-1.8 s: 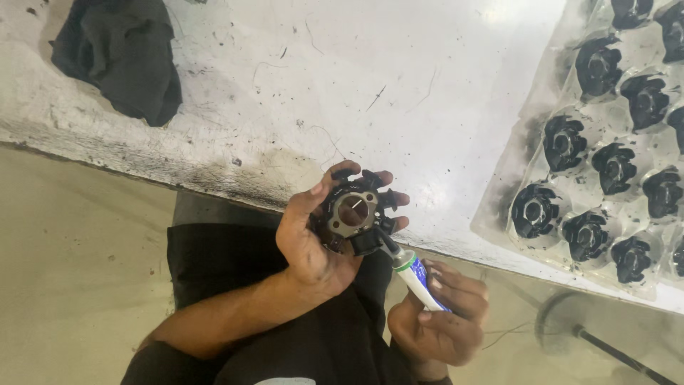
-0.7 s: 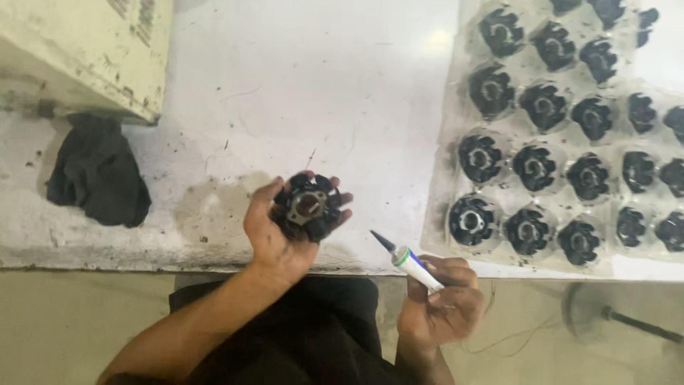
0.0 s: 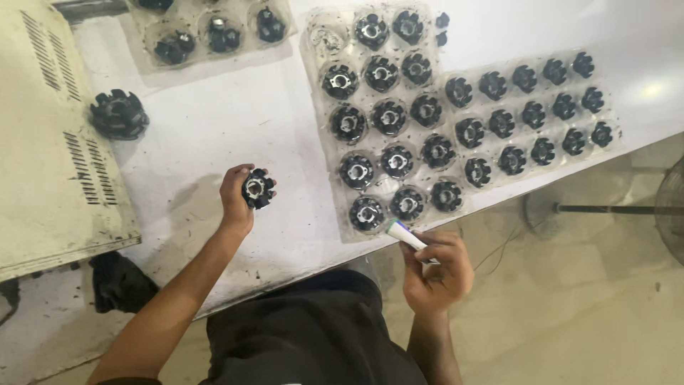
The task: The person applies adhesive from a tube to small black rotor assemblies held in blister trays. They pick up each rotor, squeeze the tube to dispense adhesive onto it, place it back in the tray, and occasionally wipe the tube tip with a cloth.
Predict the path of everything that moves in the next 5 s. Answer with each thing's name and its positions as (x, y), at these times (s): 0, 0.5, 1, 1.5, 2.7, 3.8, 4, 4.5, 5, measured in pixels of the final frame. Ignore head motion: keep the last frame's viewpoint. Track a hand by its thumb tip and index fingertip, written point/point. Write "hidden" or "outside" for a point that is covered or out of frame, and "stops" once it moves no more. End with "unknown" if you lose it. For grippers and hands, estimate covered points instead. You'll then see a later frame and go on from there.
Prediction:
adhesive tube: (407, 237) (513, 207) (494, 184) (487, 159) (544, 135) (596, 130) (614, 138) (617, 145) (617, 146)
black rotor assembly: (256, 188) (365, 138) (341, 36) (334, 35) (357, 36) stops
black rotor assembly: (372, 30) (372, 30) (372, 30) (372, 30) (372, 46) (608, 79) (658, 75) (654, 84) (631, 90)
left hand: (243, 170)/(251, 167) (338, 124)/(342, 122) (314, 11)/(307, 18) (357, 49)/(359, 38) (362, 33)/(350, 36) (558, 97)/(552, 72) (603, 92)/(592, 76) (610, 101)/(604, 86) (589, 100)/(585, 91)
right hand: (405, 241)/(422, 252) (511, 212)/(530, 214) (497, 191)/(508, 187) (493, 167)/(501, 161) (550, 142)/(562, 136) (595, 136)/(630, 130) (610, 139)/(648, 142) (618, 145)/(643, 154) (617, 142)/(643, 155)

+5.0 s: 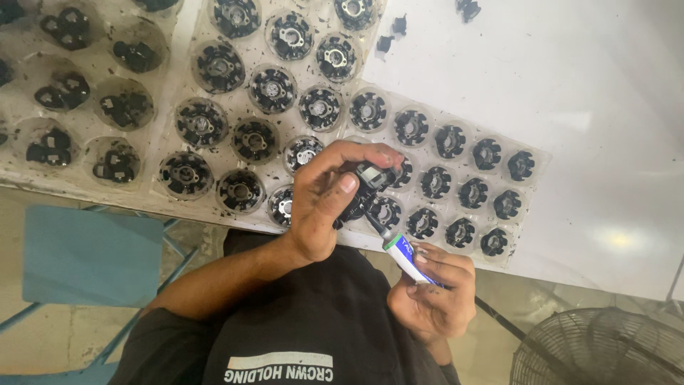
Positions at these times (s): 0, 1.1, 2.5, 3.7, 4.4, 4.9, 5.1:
adhesive tube: (406, 259) (413, 249) (409, 202) (429, 265) (411, 283) stops
black rotor assembly: (359, 192) (356, 186) hidden outside stops
black rotor assembly: (355, 9) (355, 9) (355, 9) (376, 194) (373, 226) (374, 216) (372, 213)
left hand: (351, 179)/(378, 168) (321, 156)/(361, 152) (344, 7)/(332, 6) (360, 191)/(393, 156) (384, 242)/(409, 211) (376, 229)/(399, 201) (374, 225)/(397, 199)
right hand: (412, 255)/(418, 286) (409, 241)/(421, 275) (409, 208)/(419, 218) (427, 260)/(445, 288) (416, 295)/(428, 313) stops

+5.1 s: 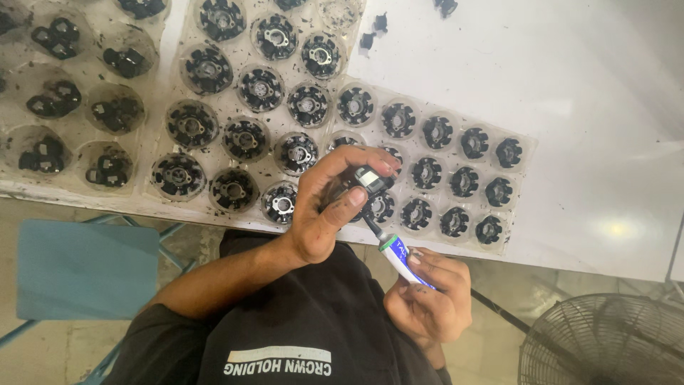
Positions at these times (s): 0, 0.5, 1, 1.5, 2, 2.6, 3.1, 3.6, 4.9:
adhesive tube: (401, 260) (415, 263) (407, 245) (403, 235) (435, 208) (385, 176) (382, 2) outside outside
black rotor assembly: (361, 188) (350, 189) (349, 187) (350, 184) (327, 59) (337, 11) (337, 6) (337, 6) (451, 36)
clear blister tray of rotors: (261, 89) (261, 89) (261, 89) (261, 89) (261, 89) (261, 89) (261, 89) (267, 86) (309, 27)
left hand: (362, 193)/(382, 172) (316, 166)/(353, 147) (318, 161)/(354, 154) (323, 153)/(359, 151) (315, 23)/(331, 33) outside (193, 214)/(167, 212) (240, 216)/(229, 215) (168, 84)/(145, 61)
right hand: (412, 271)/(418, 285) (409, 263)/(423, 287) (413, 248)/(417, 271) (410, 231)/(416, 260) (440, 220)/(451, 214) (388, 185)/(379, 170) (356, 13)/(368, 15) outside outside

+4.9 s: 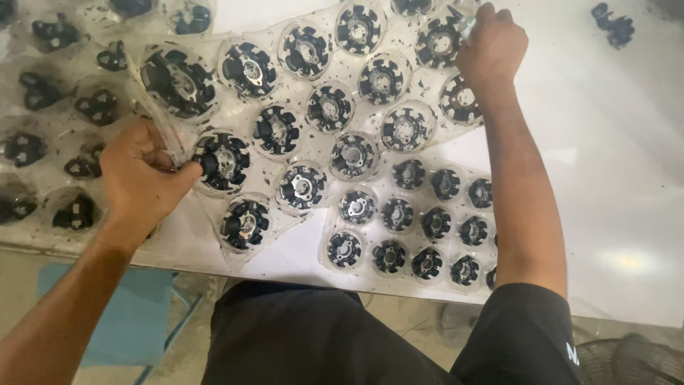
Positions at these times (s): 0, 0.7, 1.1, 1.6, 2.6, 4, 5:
adhesive tube: (467, 26) (582, 241) (543, 257) (540, 254) (537, 270) hidden hidden
black rotor assembly: (411, 4) (555, 190) (536, 204) (527, 200) (497, 205) (477, 226) (299, 229)
black rotor assembly: (438, 45) (554, 234) (523, 245) (516, 241) (489, 248) (469, 278) (351, 291)
black rotor assembly: (460, 99) (547, 281) (511, 286) (505, 280) (482, 289) (459, 319) (396, 324)
clear blister tray of rotors: (329, 107) (450, 221) (450, 226) (443, 227) (411, 235) (369, 256) (220, 381)
left hand: (198, 163)/(179, 143) (356, 198)/(351, 175) (347, 201)/(345, 173) (338, 202)/(333, 181) (291, 214)/(290, 196) (261, 218)/(281, 225) outside
right hand: (474, 43)/(482, 25) (573, 245)/(588, 246) (534, 253)/(543, 256) (527, 246)/(538, 250) (526, 251)/(527, 254) (489, 244)/(476, 242) (366, 257)/(342, 257)

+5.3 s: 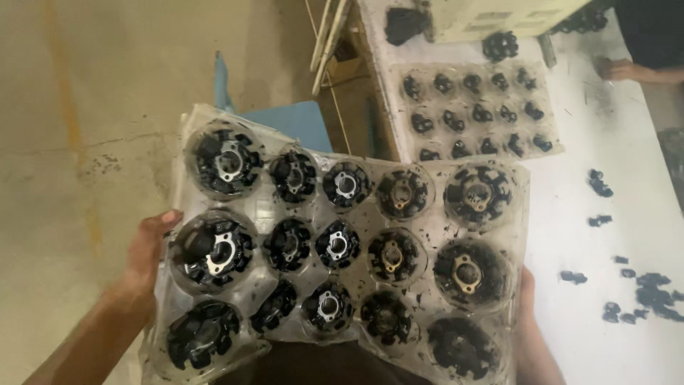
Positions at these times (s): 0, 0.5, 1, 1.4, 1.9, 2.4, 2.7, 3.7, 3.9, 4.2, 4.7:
black rotor assembly: (478, 196) (239, 80) outside outside outside outside outside outside outside outside hidden
black rotor assembly: (468, 273) (250, 163) outside outside outside outside outside outside outside outside outside
black rotor assembly: (463, 346) (250, 234) (147, 48) outside outside outside outside outside outside outside outside
clear blister tray of rotors: (338, 246) (114, 175) outside outside outside outside outside outside outside outside outside
left hand: (168, 217)/(188, 222) outside outside outside outside outside outside outside outside outside outside
right hand: (512, 257)/(481, 248) (332, 150)/(313, 157) (241, 8)/(227, 21) outside outside outside outside outside outside outside outside

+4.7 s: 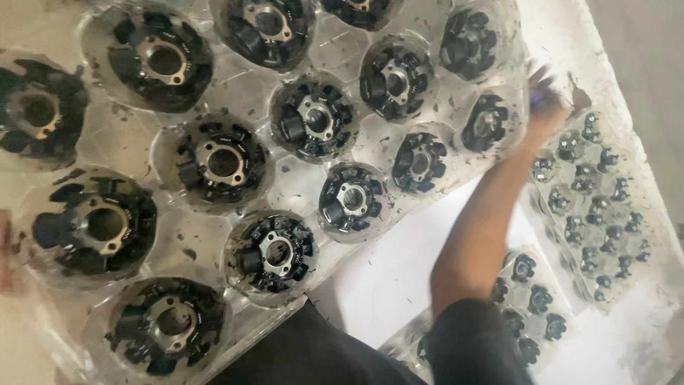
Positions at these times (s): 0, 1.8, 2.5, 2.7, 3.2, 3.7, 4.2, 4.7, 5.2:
adhesive tube: (537, 96) (544, 69) (561, 115) (521, 130) (417, 179) (391, 243) (367, 365) outside outside
black rotor assembly: (486, 122) hidden (495, 13) (486, 3) hidden hidden hidden hidden hidden
clear blister tray of rotors: (314, 119) (280, 77) (253, 45) (232, 33) (247, 57) (257, 73) hidden hidden hidden
left hand: (78, 258)/(50, 247) (29, 76)/(65, 45) (52, 67)/(72, 96) (52, 72)/(75, 104) unknown
right hand: (532, 73)/(524, 70) (568, 30)/outside (551, 94)/(552, 94) (508, 114)/(505, 111) (413, 167)/(406, 161) (381, 231)/(377, 227) (363, 356)/(361, 354) outside outside

